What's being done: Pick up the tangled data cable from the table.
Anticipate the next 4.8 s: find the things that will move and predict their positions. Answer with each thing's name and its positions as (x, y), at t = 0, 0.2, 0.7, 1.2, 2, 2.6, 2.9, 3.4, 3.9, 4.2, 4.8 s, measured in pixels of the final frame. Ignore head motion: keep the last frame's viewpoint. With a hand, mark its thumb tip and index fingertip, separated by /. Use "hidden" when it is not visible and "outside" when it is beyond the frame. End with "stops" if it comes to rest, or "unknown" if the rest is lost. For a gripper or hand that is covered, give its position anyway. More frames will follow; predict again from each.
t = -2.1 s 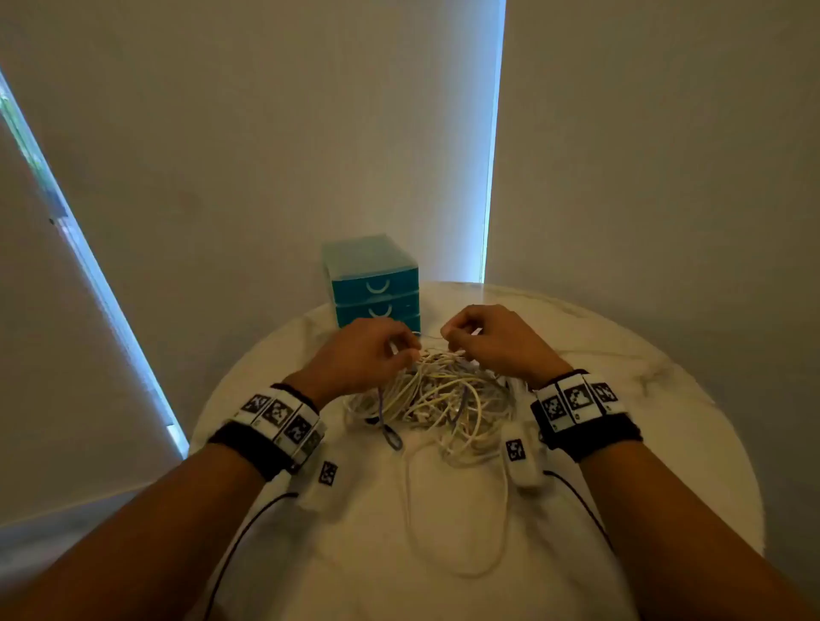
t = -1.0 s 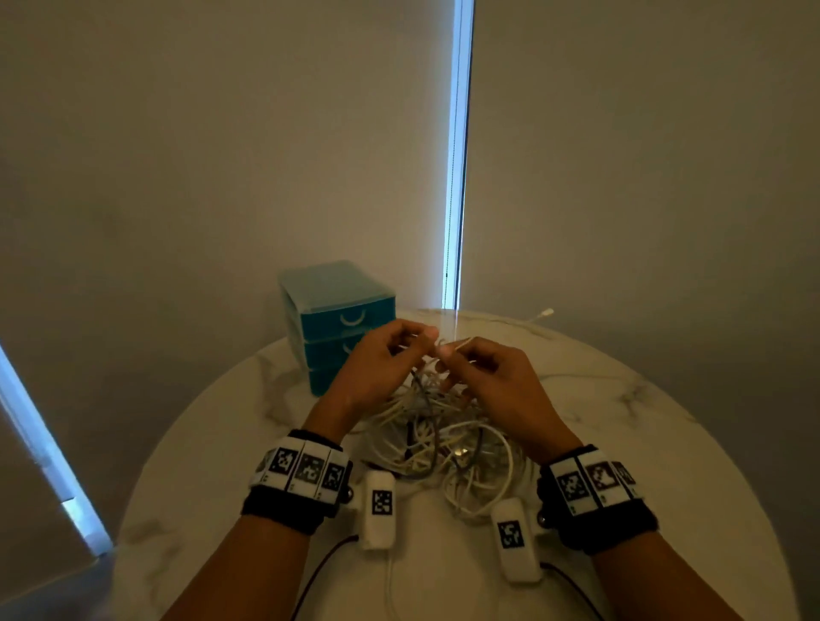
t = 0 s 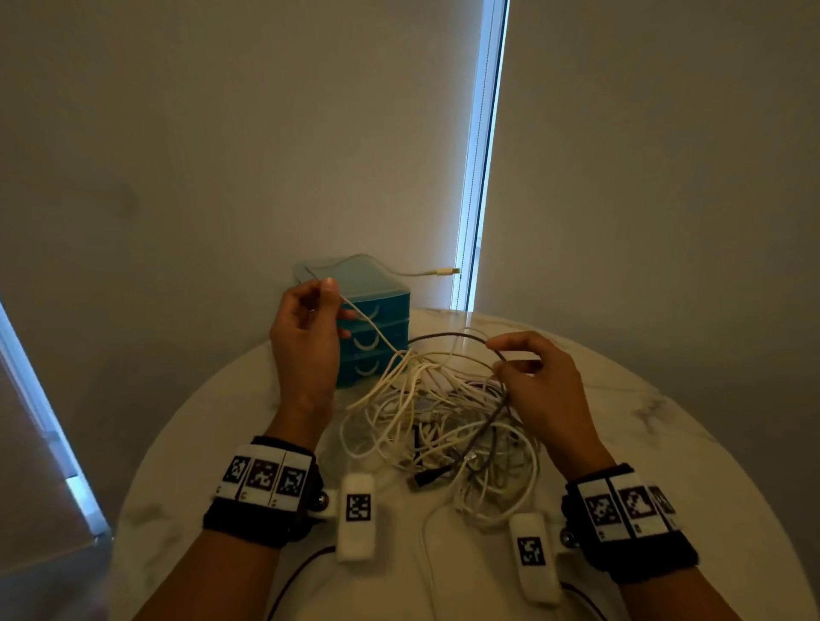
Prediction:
tangled bundle of white data cables: (442, 425) (432, 435) (452, 435) (443, 436) (439, 449) (438, 451) (437, 436) (441, 440) (455, 438) stops
left hand: (328, 285)/(331, 288) (382, 290)/(384, 292) (458, 353)/(454, 324) (413, 317)/(416, 320) (421, 307)/(434, 299) (423, 358)/(425, 366) (364, 291)/(368, 297) (425, 304)/(440, 295) (455, 347)/(460, 325) (445, 343)/(441, 338) (403, 302)/(404, 301)
right hand: (500, 360)/(493, 345) (445, 365)/(446, 344) (482, 324)/(477, 318) (452, 368)/(455, 353) (423, 376)/(426, 356) (417, 393)/(433, 396) (449, 385)/(468, 374) (444, 353)/(450, 341) (473, 334)/(471, 321) (446, 354)/(457, 324) (488, 376)/(459, 343)

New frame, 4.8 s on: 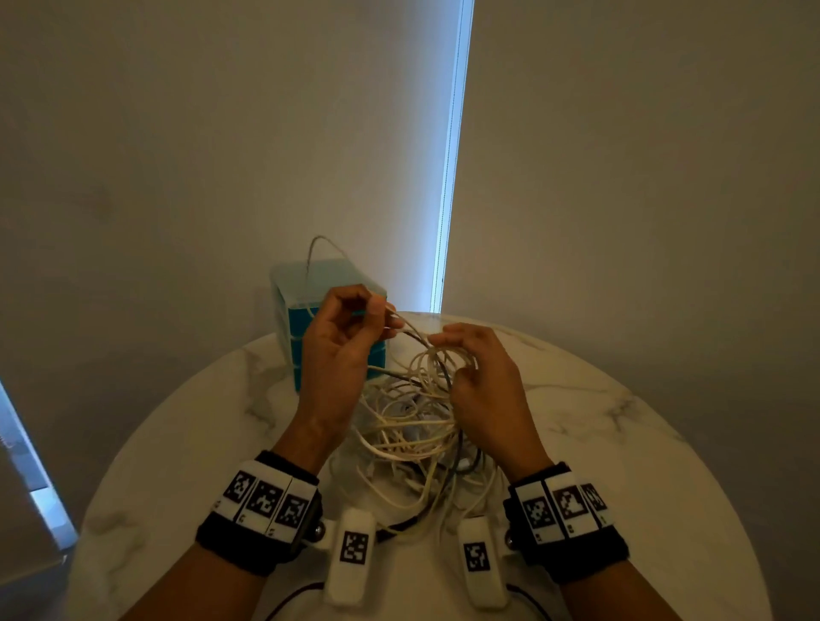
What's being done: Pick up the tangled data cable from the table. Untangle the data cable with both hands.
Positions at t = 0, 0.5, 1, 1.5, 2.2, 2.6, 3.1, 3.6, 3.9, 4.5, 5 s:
tangled bundle of white data cables: (420, 435) (421, 450) (424, 437) (423, 444) (433, 431) (432, 444) (432, 417) (428, 434) (433, 425) (423, 426) (434, 414)
left hand: (373, 305)/(375, 304) (441, 375)/(431, 359) (425, 362)/(412, 357) (436, 363)/(431, 354) (417, 336)/(407, 324) (439, 353)/(438, 338) (438, 353)/(431, 344) (441, 366)/(435, 353) (432, 356)/(433, 354) (423, 361)/(428, 347) (401, 366)/(406, 349)
right hand: (459, 378)/(431, 346) (442, 342)/(439, 337) (497, 318)/(494, 302) (452, 324)/(448, 306) (471, 361)/(453, 361) (440, 365)/(457, 362) (459, 340)/(461, 332) (440, 352)/(435, 346) (491, 329)/(461, 317) (454, 372)/(446, 358) (480, 343)/(481, 342)

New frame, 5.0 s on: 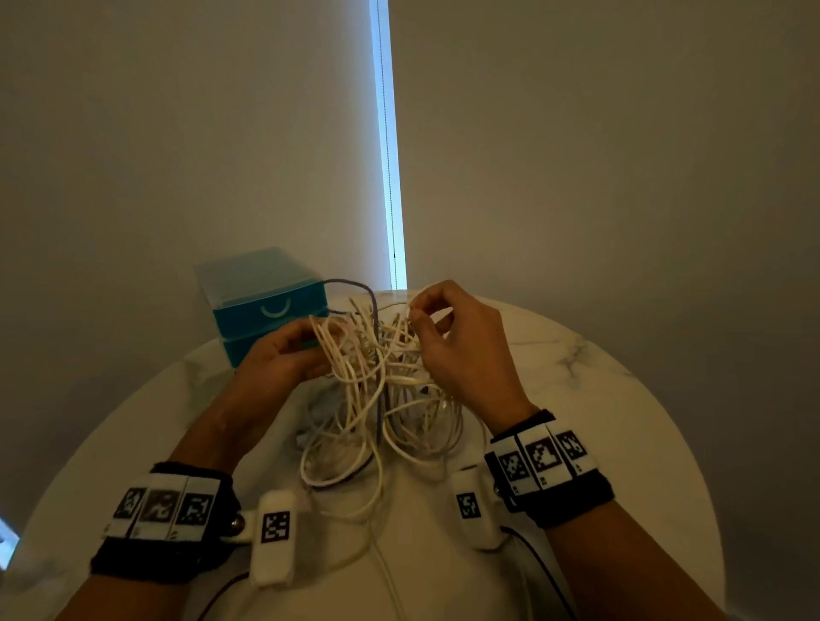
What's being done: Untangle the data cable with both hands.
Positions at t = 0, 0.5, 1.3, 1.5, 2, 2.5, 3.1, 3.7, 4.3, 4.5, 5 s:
tangled bundle of white data cables: (378, 394) (375, 404) (373, 413) (366, 410) (342, 401) (360, 392) (359, 396) (351, 412) (355, 407) (360, 404) (363, 385)
left hand: (337, 351)/(341, 332) (289, 293)/(283, 290) (363, 336)/(366, 318) (341, 310)/(350, 308) (365, 202)/(363, 178) (341, 337)/(332, 297) (343, 283)/(338, 299) (350, 362)/(339, 322) (342, 329)/(335, 308) (326, 355)/(328, 329) (323, 336)/(323, 297)
right hand: (414, 313)/(415, 312) (429, 304)/(426, 316) (455, 268)/(442, 255) (458, 280)/(453, 274) (333, 275)/(332, 306) (392, 185)/(375, 225) (366, 233)/(373, 249) (360, 328)/(361, 332) (362, 317)/(356, 328) (372, 311)/(367, 319) (400, 266)/(395, 268)

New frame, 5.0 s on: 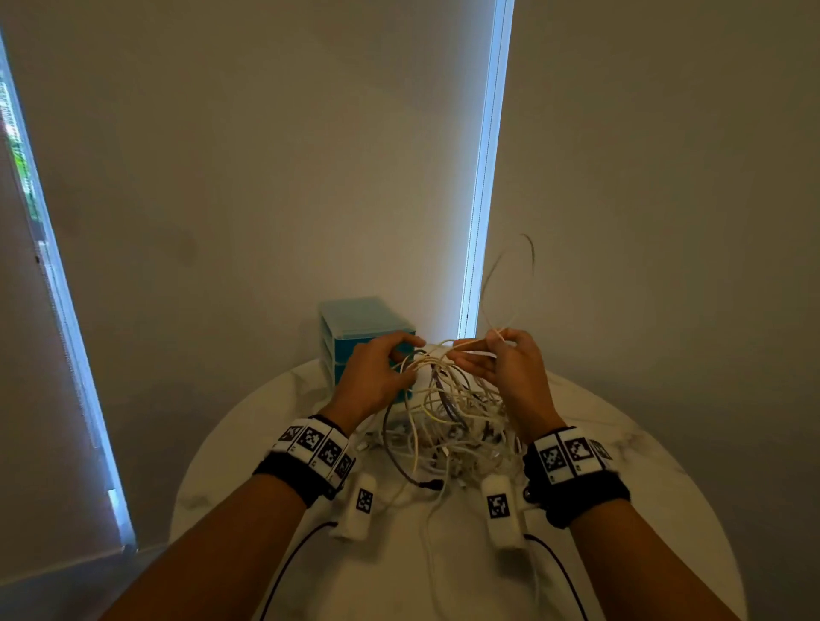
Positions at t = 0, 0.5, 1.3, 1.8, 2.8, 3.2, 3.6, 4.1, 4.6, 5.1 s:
tangled bundle of white data cables: (442, 420) (444, 424) (433, 427) (429, 430) (432, 417) (442, 417) (448, 419) stops
left hand: (417, 376)/(423, 346) (428, 375)/(436, 349) (421, 353)/(421, 352) (406, 361)/(413, 364) (402, 349)/(424, 347) (428, 340)/(426, 341) (410, 314)/(412, 327) (413, 337)/(400, 379) (355, 286)/(373, 301) (403, 330)/(384, 300)
right hand: (488, 335)/(483, 335) (483, 320)/(476, 321) (417, 381)/(454, 358) (431, 362)/(432, 371) (468, 330)/(465, 342) (465, 318)/(461, 321) (460, 304)/(458, 296) (463, 292)/(465, 295) (471, 268)/(460, 285) (541, 254)/(509, 264)

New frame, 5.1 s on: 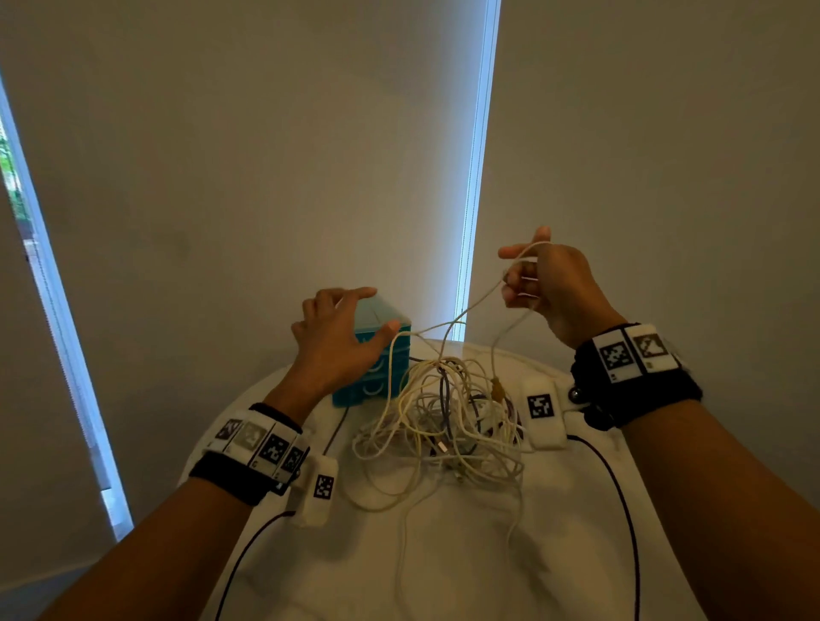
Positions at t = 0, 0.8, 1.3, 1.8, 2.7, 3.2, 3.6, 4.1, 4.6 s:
tangled bundle of white data cables: (442, 416) (441, 422) (441, 414) (432, 411) (438, 420) (432, 423) (426, 425) (431, 434) (400, 433)
left hand: (398, 324)/(378, 294) (449, 284)/(439, 285) (439, 350)/(430, 337) (408, 296)/(416, 303) (382, 318)/(385, 329) (424, 279)/(410, 281) (432, 341)/(429, 356) (327, 282)/(331, 304) (187, 299)/(205, 258)
right hand: (534, 247)/(502, 257) (412, 341)/(421, 335) (518, 231)/(505, 241) (506, 241)/(497, 266) (473, 324)/(491, 315) (412, 338)/(418, 359) (486, 264)/(471, 272) (491, 268)/(485, 278) (379, 328)/(377, 332)

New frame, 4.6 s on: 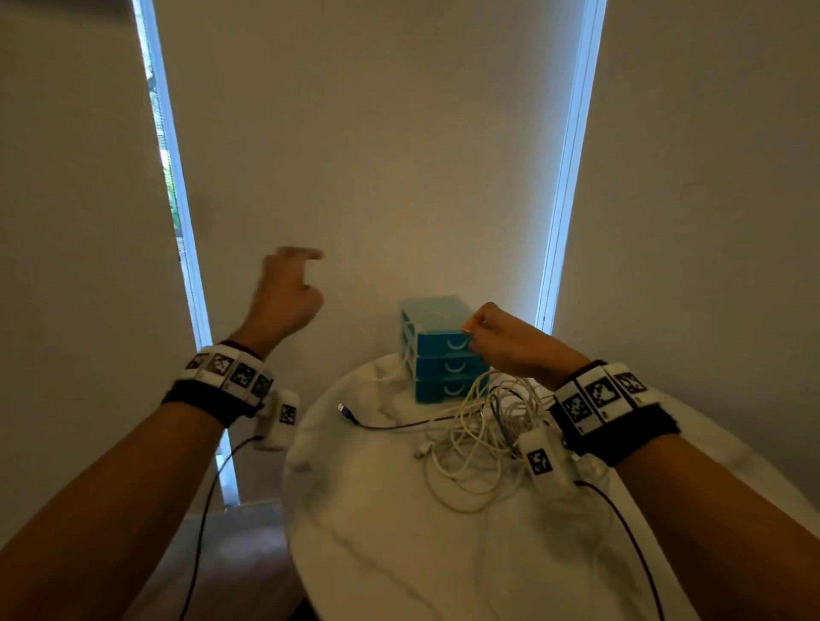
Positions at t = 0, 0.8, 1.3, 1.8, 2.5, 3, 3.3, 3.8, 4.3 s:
tangled bundle of white data cables: (487, 433) (517, 431) (514, 441) (528, 429) (525, 431) (521, 418) (518, 419) (501, 432) (510, 424)
left hand: (307, 296)/(321, 261) (492, 344)/(509, 362) (484, 352)/(496, 368) (512, 380)/(504, 386) (487, 326)/(487, 336) (499, 347)/(490, 371) (492, 333)/(498, 339) (473, 324)/(495, 321) (484, 327)/(493, 343)
right hand: (471, 331)/(468, 334) (532, 371)/(531, 365) (537, 387)/(536, 388) (585, 380)/(588, 376) (552, 382)/(552, 374) (549, 260)/(555, 246) (516, 306)/(523, 291) (480, 378)/(486, 377) (562, 330)/(556, 322)

